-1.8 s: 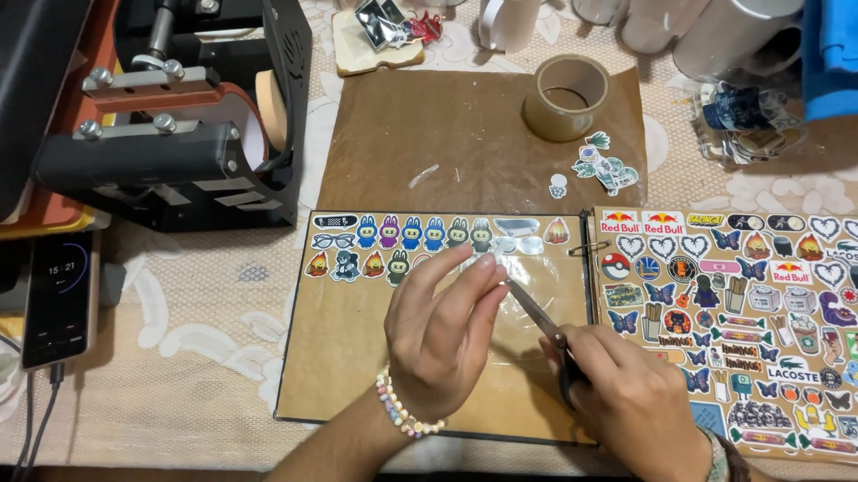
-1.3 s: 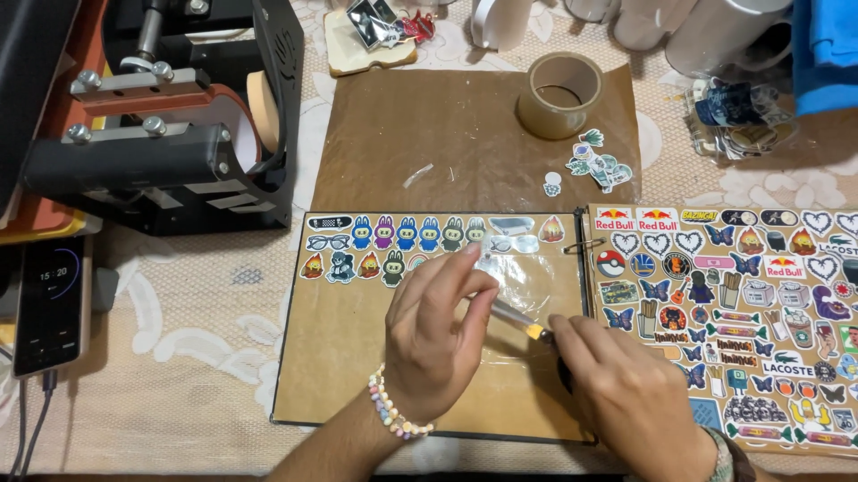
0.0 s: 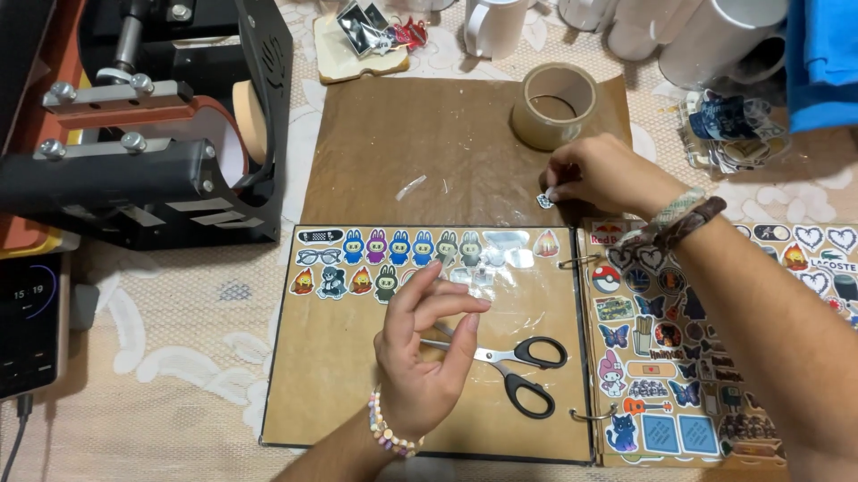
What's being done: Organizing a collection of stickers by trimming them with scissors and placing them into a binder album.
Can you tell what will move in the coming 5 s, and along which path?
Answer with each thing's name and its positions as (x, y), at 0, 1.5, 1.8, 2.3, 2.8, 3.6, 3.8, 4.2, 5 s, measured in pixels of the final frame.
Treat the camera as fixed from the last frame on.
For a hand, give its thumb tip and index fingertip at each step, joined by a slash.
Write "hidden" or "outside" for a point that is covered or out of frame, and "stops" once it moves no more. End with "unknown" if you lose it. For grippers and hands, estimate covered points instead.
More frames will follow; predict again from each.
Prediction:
round pinkish sticker with white back: (550, 189) (564, 440) (557, 434) (536, 411) (539, 411) (533, 443) (542, 447) (552, 443) (544, 435)
left hand: (471, 319)/(433, 266) (520, 447)/(544, 440) (519, 444)/(534, 429) (531, 417)/(531, 415) (521, 424)/(524, 401) (519, 399)/(409, 329) (518, 408)/(424, 348) (499, 450)/(525, 426) outside/(516, 415)
right hand: (552, 197)/(557, 191) (597, 441)/(574, 422) (574, 417)/(573, 426) (564, 426)/(546, 413) (559, 429)/(543, 408) (541, 435)/(548, 417) (556, 444)/(555, 417) (542, 413)/(561, 399) (553, 432)/(562, 407)

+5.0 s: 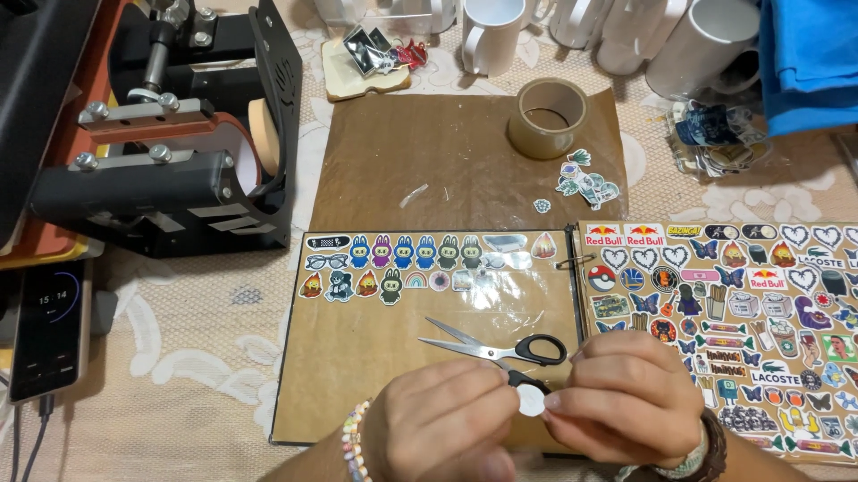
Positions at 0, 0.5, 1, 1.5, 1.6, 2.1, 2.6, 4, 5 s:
round pinkish sticker with white back: (530, 400) (521, 347) (522, 304) (513, 290) (513, 290) (515, 311) (526, 311) (498, 278) (489, 280)
thin strip of clear tape: hidden hidden (451, 182) hidden hidden hidden hidden (487, 227) (491, 225)
left hand: (509, 467)/(509, 397) (516, 347)/(480, 227) (491, 261)/(450, 185) (510, 301)/(479, 232) (507, 299)/(474, 233) (512, 305)/(488, 208) (529, 300)/(497, 216) (464, 288)/(479, 233) (474, 290)/(486, 229)
right hand: (546, 417)/(554, 393) (534, 360)/(537, 340) (524, 319)/(537, 299) (513, 301)/(533, 290) (512, 301)/(535, 292) (524, 323)/(532, 303) (525, 317)/(540, 299) (504, 287)/(506, 275) (554, 287)/(553, 265)

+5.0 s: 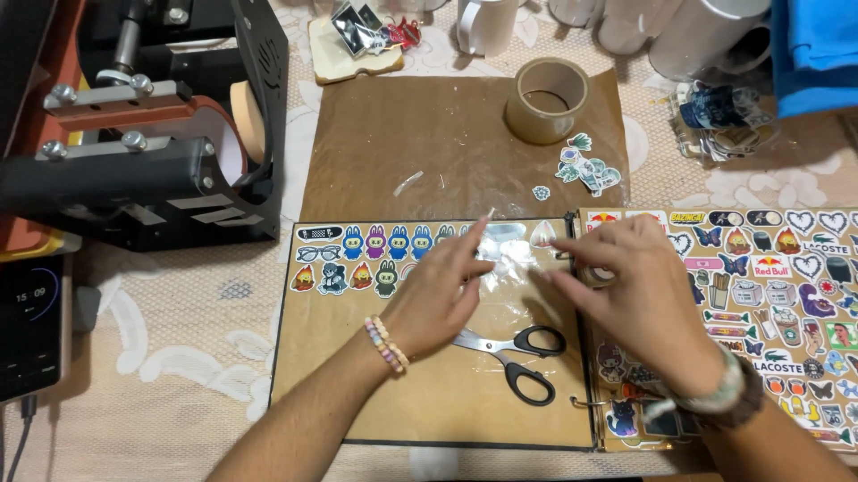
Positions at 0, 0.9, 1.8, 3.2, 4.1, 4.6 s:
black-handled scissors: (499, 347) (553, 355) (548, 350) (508, 359) stops
small green patterned sticker: (540, 193) (540, 193) (540, 193) (540, 193) (541, 229) (523, 345)
thin strip of clear tape: (489, 214) (478, 308) (510, 301) (422, 217) hidden hidden
left hand: (472, 282)/(484, 218) (470, 301)/(481, 283) (484, 296)/(500, 277) (448, 264)/(416, 216) (448, 279)/(414, 237) (489, 412)/(491, 410)
right hand: (555, 278)/(554, 255) (515, 410)/(525, 366) (519, 378)/(537, 376) (549, 239)/(543, 234) (543, 240)/(544, 230) (574, 389)/(541, 358)

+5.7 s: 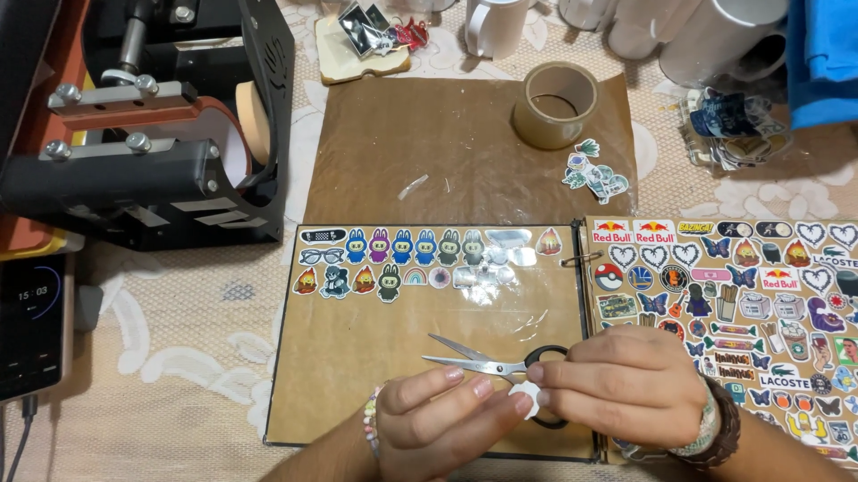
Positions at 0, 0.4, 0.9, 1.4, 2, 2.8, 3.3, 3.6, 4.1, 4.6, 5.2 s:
black-handled scissors: (505, 370) (505, 370) (505, 370) (505, 370) (505, 370) (505, 370) (505, 370) (502, 370) (567, 360) (576, 353) (590, 341)
small green patterned sticker: (526, 398) (525, 393) (534, 392) (521, 334) (547, 268) (528, 272) stops
thin strip of clear tape: hidden hidden hidden hidden hidden hidden hidden (488, 301) (518, 346) (527, 344) (533, 353)
left hand: (499, 386)/(515, 399) outside/(516, 397) (522, 386)/(510, 374) (506, 334)/(464, 259) (480, 293)/(440, 227) (549, 343)/(520, 246) (462, 261)/(451, 226) (496, 308)/(504, 291) (505, 363)/(506, 346) (517, 363)/(523, 337) (527, 363)/(526, 357)
right hand: (551, 408)/(540, 388) (560, 406)/(540, 390) (548, 391)/(546, 392) (533, 357)/(539, 320) (547, 289)/(550, 256) (530, 285)/(529, 267) (539, 379)/(519, 346) (532, 396)/(512, 361) (543, 389)/(534, 335) (532, 356)/(544, 341) (539, 359)/(553, 340)

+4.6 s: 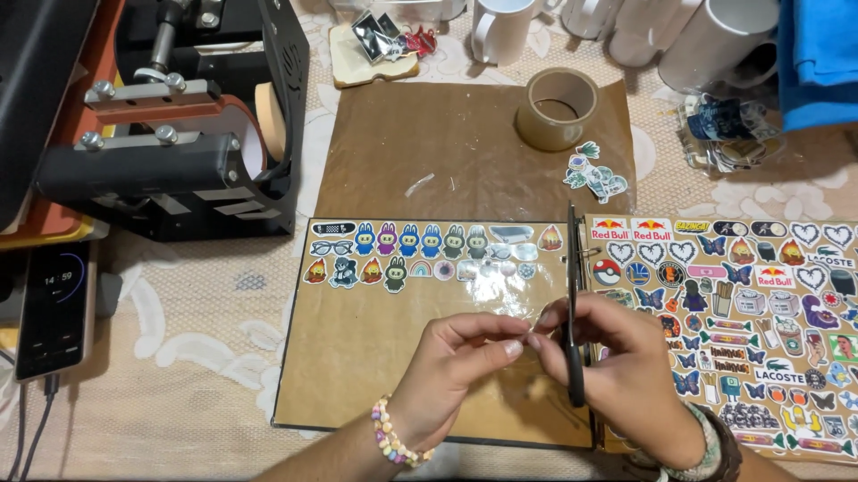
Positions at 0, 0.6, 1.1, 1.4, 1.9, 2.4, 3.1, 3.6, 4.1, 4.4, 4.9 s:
black-handled scissors: (572, 328) (586, 321) (600, 312) (573, 378) (566, 372) (569, 367) (557, 342) (511, 347) stops
thin strip of clear tape: (528, 332) (534, 340) (538, 335) (541, 311) (529, 306) (535, 315) (506, 284) hidden hidden hidden hidden
left hand: (518, 351)/(525, 326) (528, 349)/(527, 343) (532, 336)/(529, 337) (527, 319)/(533, 312) (525, 312)/(528, 305) (522, 315)/(526, 303) (498, 294)/(501, 276) (470, 286)/(457, 252) (463, 275)/(460, 247) stops
right hand: (533, 343)/(545, 328) (540, 347)/(554, 330) (545, 354)/(565, 326) (532, 433)/(553, 383) (534, 422)/(550, 394) (535, 409)/(561, 399) (592, 361)/(573, 337) (547, 373)/(521, 341) (575, 174)/(581, 161) (579, 164)/(582, 160) (596, 161)/(594, 153)

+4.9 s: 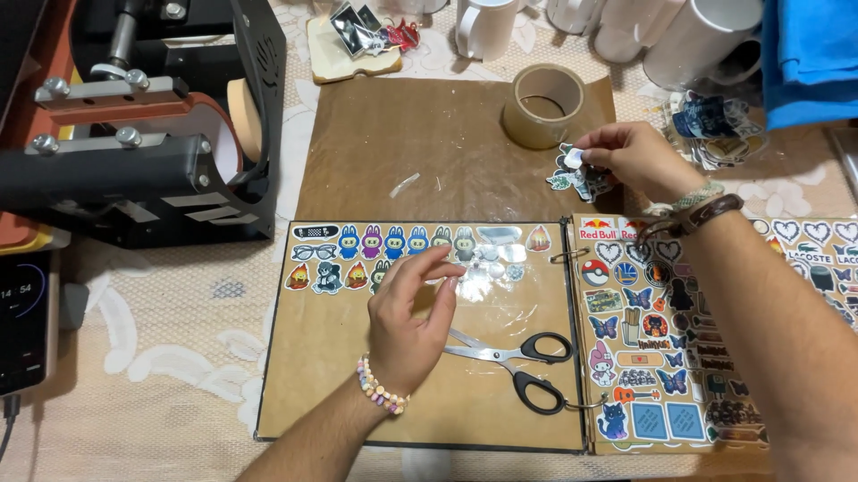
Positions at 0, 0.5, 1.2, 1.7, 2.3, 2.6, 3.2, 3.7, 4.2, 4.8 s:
small purple flower sticker: (574, 158) (567, 166) (569, 165) (575, 153) (509, 331) (514, 349) (520, 355) (525, 361) (523, 339) (519, 303)
left hand: (449, 279)/(448, 246) (437, 270)/(431, 235) (436, 270)/(427, 234) (438, 271)/(430, 232) (495, 350)/(487, 348) (493, 403)/(504, 361) (499, 426)/(506, 360) (485, 428)/(503, 364) (500, 348)/(412, 292) (481, 307)/(424, 232)
right hand: (583, 159)/(581, 150) (564, 173)/(573, 165) (565, 172)/(570, 153) (578, 156)/(578, 146) (539, 355)/(519, 333) (549, 387)/(527, 365) (541, 399)/(516, 381) (532, 407)/(525, 395) (536, 359)/(526, 343) (513, 316)/(519, 296)

